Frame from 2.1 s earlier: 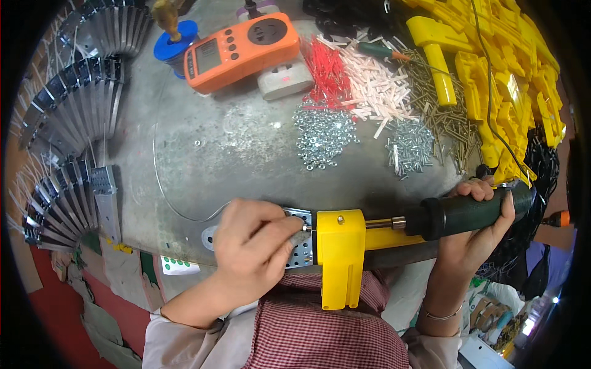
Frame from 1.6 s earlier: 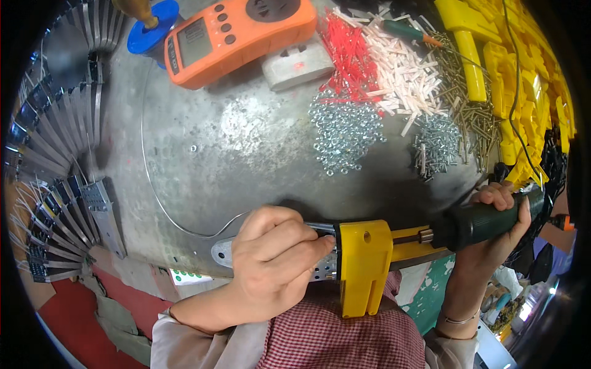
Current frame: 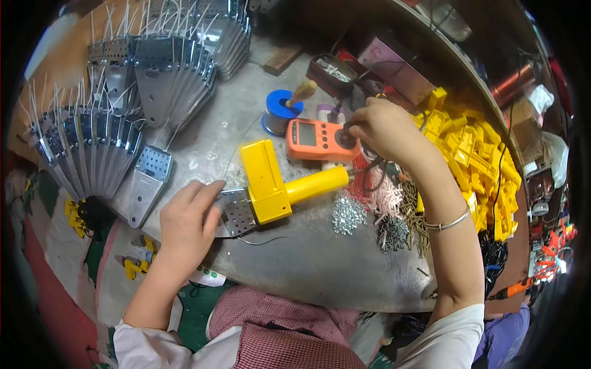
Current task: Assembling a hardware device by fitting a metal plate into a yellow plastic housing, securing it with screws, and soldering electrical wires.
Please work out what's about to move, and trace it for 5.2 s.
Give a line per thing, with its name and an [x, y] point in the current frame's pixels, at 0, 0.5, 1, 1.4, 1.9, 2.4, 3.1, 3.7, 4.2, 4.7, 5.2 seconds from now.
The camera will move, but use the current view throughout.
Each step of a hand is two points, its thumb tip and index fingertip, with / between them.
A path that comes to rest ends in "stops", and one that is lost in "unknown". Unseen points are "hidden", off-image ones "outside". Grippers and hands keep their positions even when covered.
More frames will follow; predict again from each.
assembled yellow heating tool with metal plate and cord: [266, 201] [264, 199] [264, 199] [264, 199] [264, 199] [264, 199] [267, 196] [166, 306] [129, 271] [146, 275] [146, 275]
white sheet of green stickers: [209, 276] [209, 276] [197, 266] [197, 266] [198, 266] [203, 273] stops
left hand: [213, 208]/[220, 184] [181, 248]/[179, 234] [199, 279]/[200, 268] [196, 277]/[197, 270] [197, 281]/[197, 272] [181, 270]/[177, 246] [239, 235]/[258, 190] [208, 301]/[216, 249] [138, 285]/[137, 277] [131, 248]/[123, 250] [145, 194]/[133, 177]
right hand: [355, 128]/[361, 125] [351, 132]/[348, 119] [207, 275]/[205, 266] [206, 273]/[208, 266] [208, 273]/[209, 269] [295, 178]/[296, 176] [351, 138]/[354, 130] [369, 119]/[348, 118] [309, 291]/[314, 251] outside/[271, 343] outside/[334, 351]

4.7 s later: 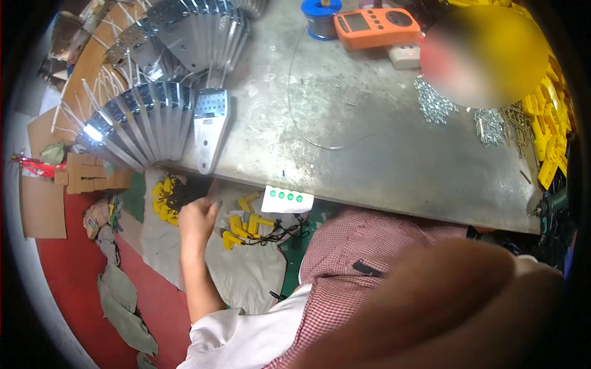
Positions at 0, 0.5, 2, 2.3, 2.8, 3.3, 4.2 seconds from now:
perforated metal heating plate with two wires: [211, 126] [207, 120] [422, 186] [427, 179] [434, 171] [421, 175] [441, 173]
black gasket ring: hidden hidden [450, 36] [487, 124] [504, 169] [486, 177] [479, 176]
yellow plastic housing with handle: [497, 54] [497, 54] [497, 54] [497, 54] [497, 54] [497, 54] [514, 52]
left hand: [217, 208]/[209, 212] [214, 143]/[195, 131] [425, 217]/[446, 154] [434, 203]/[444, 142] [440, 195]/[450, 134] [440, 214]/[464, 173] [455, 201]/[462, 133]
right hand: [405, 326]/[364, 266] [472, 311]/[447, 274] [446, 34]/[453, 35] [481, 130]/[482, 123] [479, 184]/[487, 177] [468, 191]/[473, 180] [512, 71]/[506, 57]

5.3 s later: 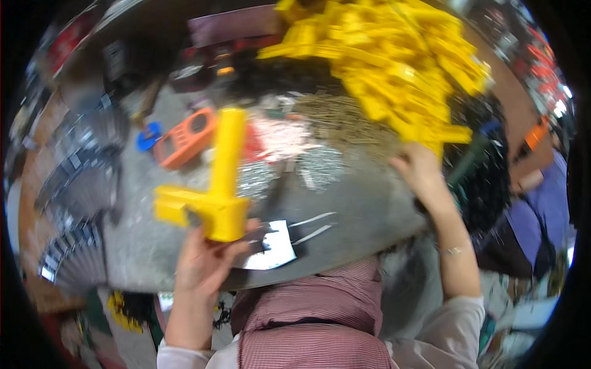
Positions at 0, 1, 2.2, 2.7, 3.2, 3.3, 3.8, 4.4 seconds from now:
black gasket ring: [287, 244] [287, 244] hidden hidden hidden hidden [300, 251] hidden
yellow plastic housing with handle: [217, 198] [233, 210] [251, 223] [270, 242] [339, 219] [331, 221] [321, 232] [307, 232]
long brass screw: hidden [376, 146] [287, 230] [280, 239] [313, 254] [307, 251] hidden hidden
left hand: [186, 210]/[224, 197] [235, 250]/[242, 211] [259, 257]/[238, 215] [270, 248]/[257, 219] [287, 266]/[277, 207] [291, 265]/[282, 214] [297, 271]/[291, 225] [286, 275]/[325, 233]
right hand: [393, 161]/[400, 158] [373, 162]/[366, 141] [297, 232]/[293, 218] [291, 235]/[297, 221] [362, 235]/[359, 219] [358, 235]/[355, 220] [346, 248]/[342, 228] [442, 185]/[466, 167]

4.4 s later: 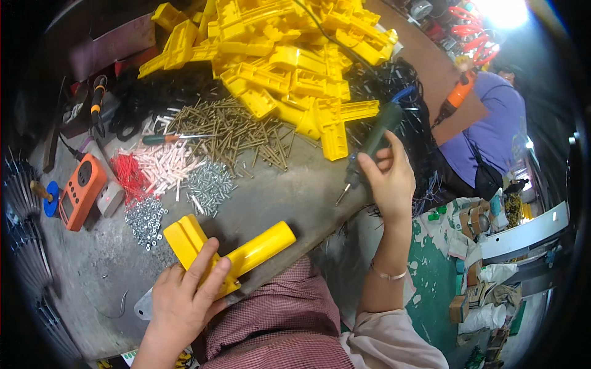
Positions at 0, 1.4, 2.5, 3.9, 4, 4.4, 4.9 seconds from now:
dark green electric screwdriver: [374, 143] [307, 200] [311, 204] [323, 201] [323, 201] [327, 202] [342, 204]
yellow plastic housing with handle: [217, 258] [205, 266] [223, 261] [229, 261] [228, 262] [229, 263] [220, 263]
left hand: [216, 305]/[228, 260] [221, 303]/[205, 242] [140, 264]/[140, 251] [193, 297]/[187, 287] [191, 295]/[185, 283] [193, 299]/[191, 286] [207, 302]/[177, 265]
right hand: [352, 167]/[377, 141] [366, 156]/[325, 151] [353, 165]/[328, 159] [359, 165]/[333, 161] [360, 163]/[333, 160] [358, 157]/[333, 158] [390, 165]/[363, 157]

